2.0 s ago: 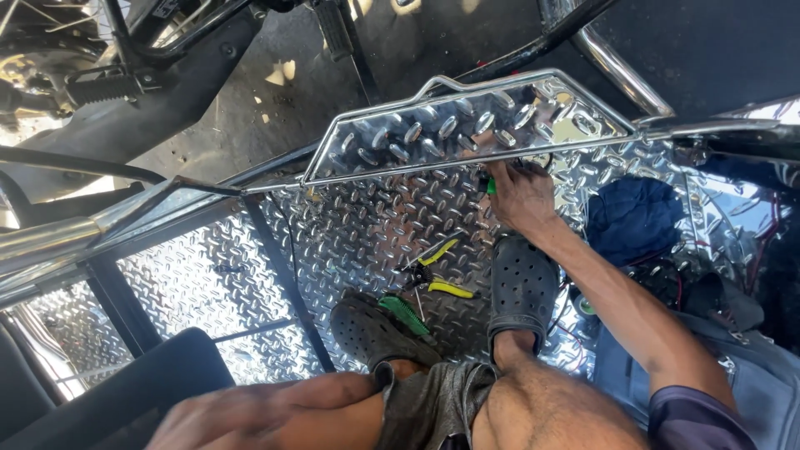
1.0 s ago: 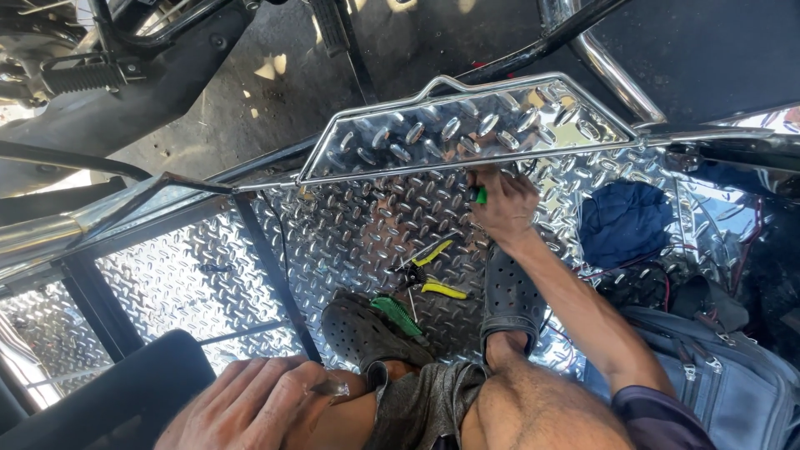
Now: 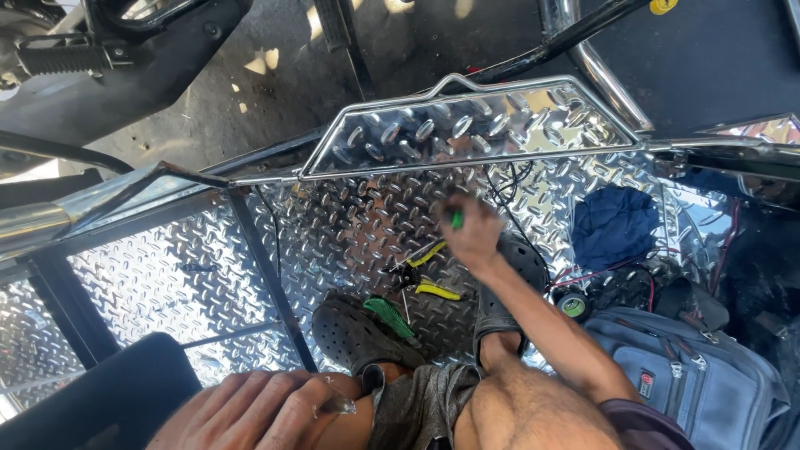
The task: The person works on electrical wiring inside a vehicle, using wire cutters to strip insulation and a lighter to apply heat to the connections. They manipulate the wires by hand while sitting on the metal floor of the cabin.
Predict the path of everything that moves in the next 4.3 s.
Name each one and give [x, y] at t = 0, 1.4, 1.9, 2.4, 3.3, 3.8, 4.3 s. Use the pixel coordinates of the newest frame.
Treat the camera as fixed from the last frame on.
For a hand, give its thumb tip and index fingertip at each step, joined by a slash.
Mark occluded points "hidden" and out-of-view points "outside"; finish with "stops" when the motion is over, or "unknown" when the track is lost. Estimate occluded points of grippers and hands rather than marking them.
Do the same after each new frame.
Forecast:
green lighter: [456, 219] [651, 261] [620, 262] [589, 263] [585, 254] [643, 257] [632, 264]
thin black electrical wire: [505, 196] [505, 196] [505, 196] [505, 196] [544, 225] [569, 210] [589, 209]
left hand: [328, 425]/[325, 379] [343, 416]/[340, 372] [370, 347]/[365, 328] [350, 338]/[344, 329] [366, 310]/[359, 292] [539, 219]/[538, 207] [566, 205]/[564, 190]
right hand: [445, 197]/[450, 203] [619, 255]/[652, 244] [487, 414]/[466, 370] [572, 241]/[569, 231] [576, 253]/[566, 245] [637, 229]/[627, 232] [641, 233]/[636, 227]

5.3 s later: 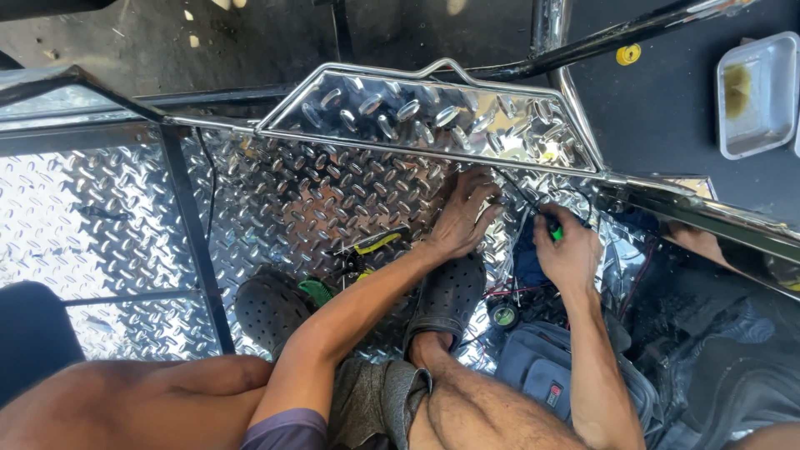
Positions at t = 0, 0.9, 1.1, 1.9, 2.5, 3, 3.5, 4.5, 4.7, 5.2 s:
green lighter: [555, 230] [558, 193] [555, 197] [524, 195] [567, 190] [529, 224] [454, 243] [465, 238] [474, 227] [497, 200]
thin black electrical wire: [522, 195] [528, 200] [528, 208] [514, 198] [526, 192] [513, 198] [489, 221] [461, 213] [472, 218] [473, 213]
left hand: [500, 208]/[500, 194] [496, 202]/[505, 185] [496, 203]/[505, 187] [497, 202]/[506, 185] [499, 198]/[508, 178] [502, 192]/[504, 174] [500, 191]/[504, 177] [476, 182]/[478, 171] [481, 192]/[487, 179] [465, 180]/[474, 168]
right hand: [538, 222]/[539, 213] [551, 183]/[557, 184] [551, 186]/[554, 181] [522, 198]/[524, 177] [553, 166]/[572, 160] [512, 206]/[517, 197] [445, 244]/[451, 238] [461, 233]/[456, 231] [446, 241]/[449, 235] [481, 194]/[490, 202]

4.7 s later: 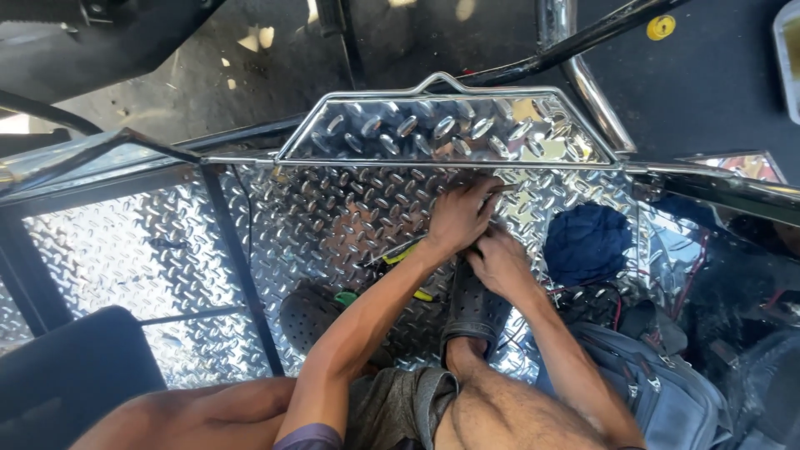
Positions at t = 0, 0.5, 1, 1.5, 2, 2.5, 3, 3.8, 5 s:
green lighter: [495, 233] [516, 204] [517, 198] [519, 198] [520, 201] [518, 206] [518, 207] [522, 201] [519, 200]
left hand: [498, 198]/[503, 184] [479, 188]/[487, 175] [479, 184]/[486, 176] [478, 185]/[486, 179] [476, 182]/[481, 177] [479, 190]/[479, 180] [479, 190]/[479, 185] [481, 186]/[484, 185] [482, 188]/[485, 181]
right hand: [467, 249]/[471, 243] [499, 199]/[510, 206] [501, 194]/[506, 196] [499, 194]/[505, 190] [505, 197]/[510, 194] [508, 203]/[509, 210] [504, 201]/[505, 202] [502, 194]/[507, 193] [500, 195]/[506, 192]

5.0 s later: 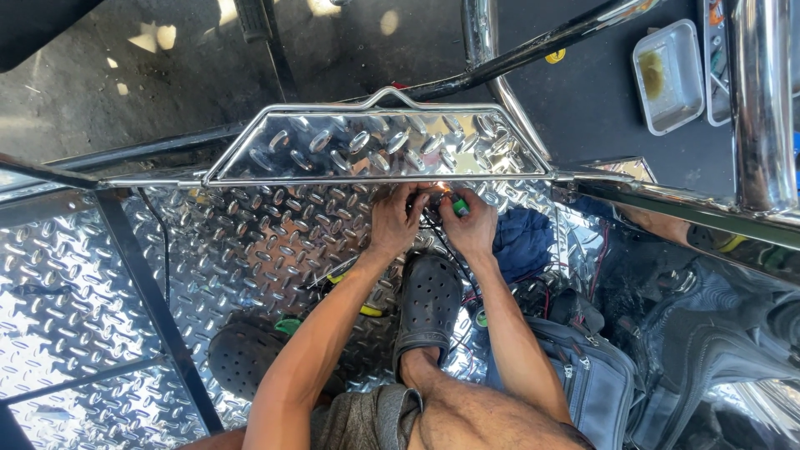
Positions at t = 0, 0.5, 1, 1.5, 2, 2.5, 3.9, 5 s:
green lighter: [459, 205] [460, 204] [460, 206] [455, 211] [456, 206] [468, 194] [464, 191] [489, 188]
thin black electrical wire: [432, 219] [432, 220] [433, 222] [433, 223] [433, 218] [436, 223] [438, 212] [463, 207]
left hand: [424, 195]/[426, 188] [422, 195]/[422, 188] [423, 195]/[423, 188] [423, 195]/[421, 186] [428, 194]/[424, 186] [430, 199]/[427, 188] [433, 200]/[429, 189] [468, 196]/[458, 168]
right hand: [441, 201]/[445, 198] [441, 200]/[445, 200] [440, 200]/[445, 202] [428, 204]/[443, 210] [435, 186]/[435, 191] [453, 183]/[452, 194] [449, 175]/[459, 174] [468, 173]/[475, 169]

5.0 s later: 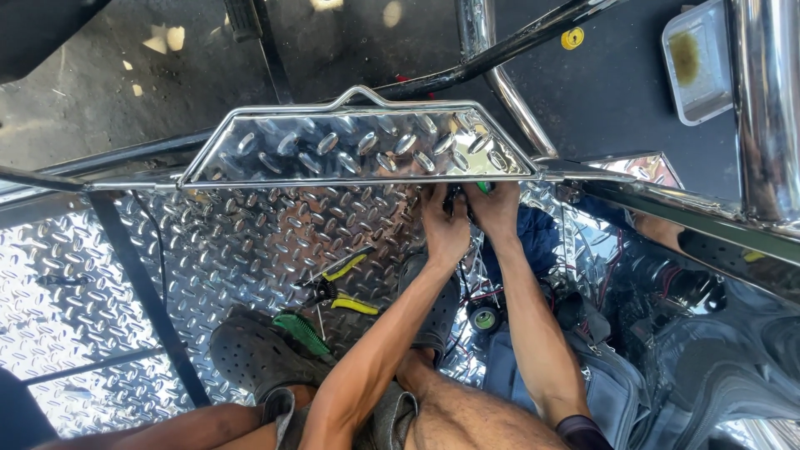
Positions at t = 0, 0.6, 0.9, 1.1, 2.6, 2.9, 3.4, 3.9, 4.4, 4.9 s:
green lighter: [484, 186] [484, 184] [481, 186] [477, 187] [453, 191] [460, 194] [455, 192] [501, 201] [469, 202] [470, 200]
thin black electrical wire: [455, 206] [455, 224] [454, 225] stops
left hand: [459, 195]/[449, 165] [459, 202]/[445, 165] [427, 197]/[428, 174] [433, 195]/[432, 174] [429, 206]/[430, 176] [426, 205]/[426, 177] [428, 205]/[430, 177] [427, 201]/[428, 175] [430, 205]/[430, 177] [428, 202]/[437, 175]
right hand: [462, 170]/[469, 166] [460, 174]/[470, 159] [460, 168]/[470, 159] [460, 167]/[466, 161] [449, 185]/[457, 190] [451, 182]/[457, 185] [442, 179]/[456, 187] [484, 190]/[492, 183] [452, 192]/[470, 192] [460, 195]/[476, 191]

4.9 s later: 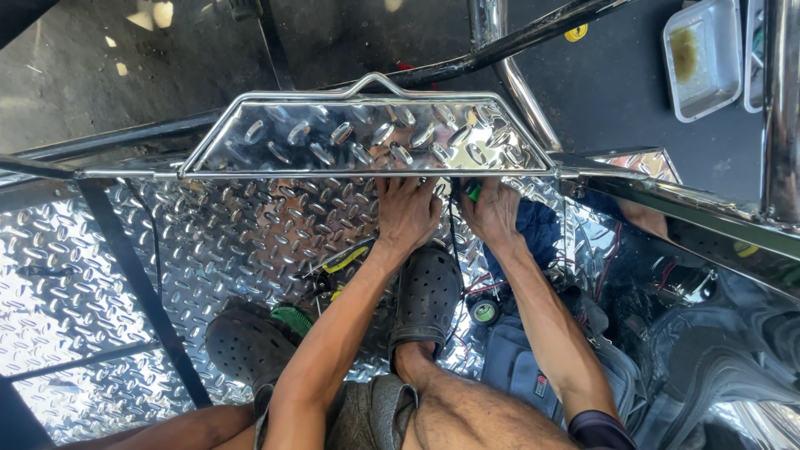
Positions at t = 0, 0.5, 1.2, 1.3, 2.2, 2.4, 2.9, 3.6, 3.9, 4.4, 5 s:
left hand: [431, 194]/[442, 167] [436, 195]/[445, 170] [433, 198]/[438, 172] [433, 199]/[439, 175] [447, 181]/[444, 177] [446, 176]/[447, 174] [443, 190]/[449, 167] [439, 193]/[451, 174] [440, 197]/[450, 171] [438, 198]/[442, 161] [451, 164]/[432, 158]

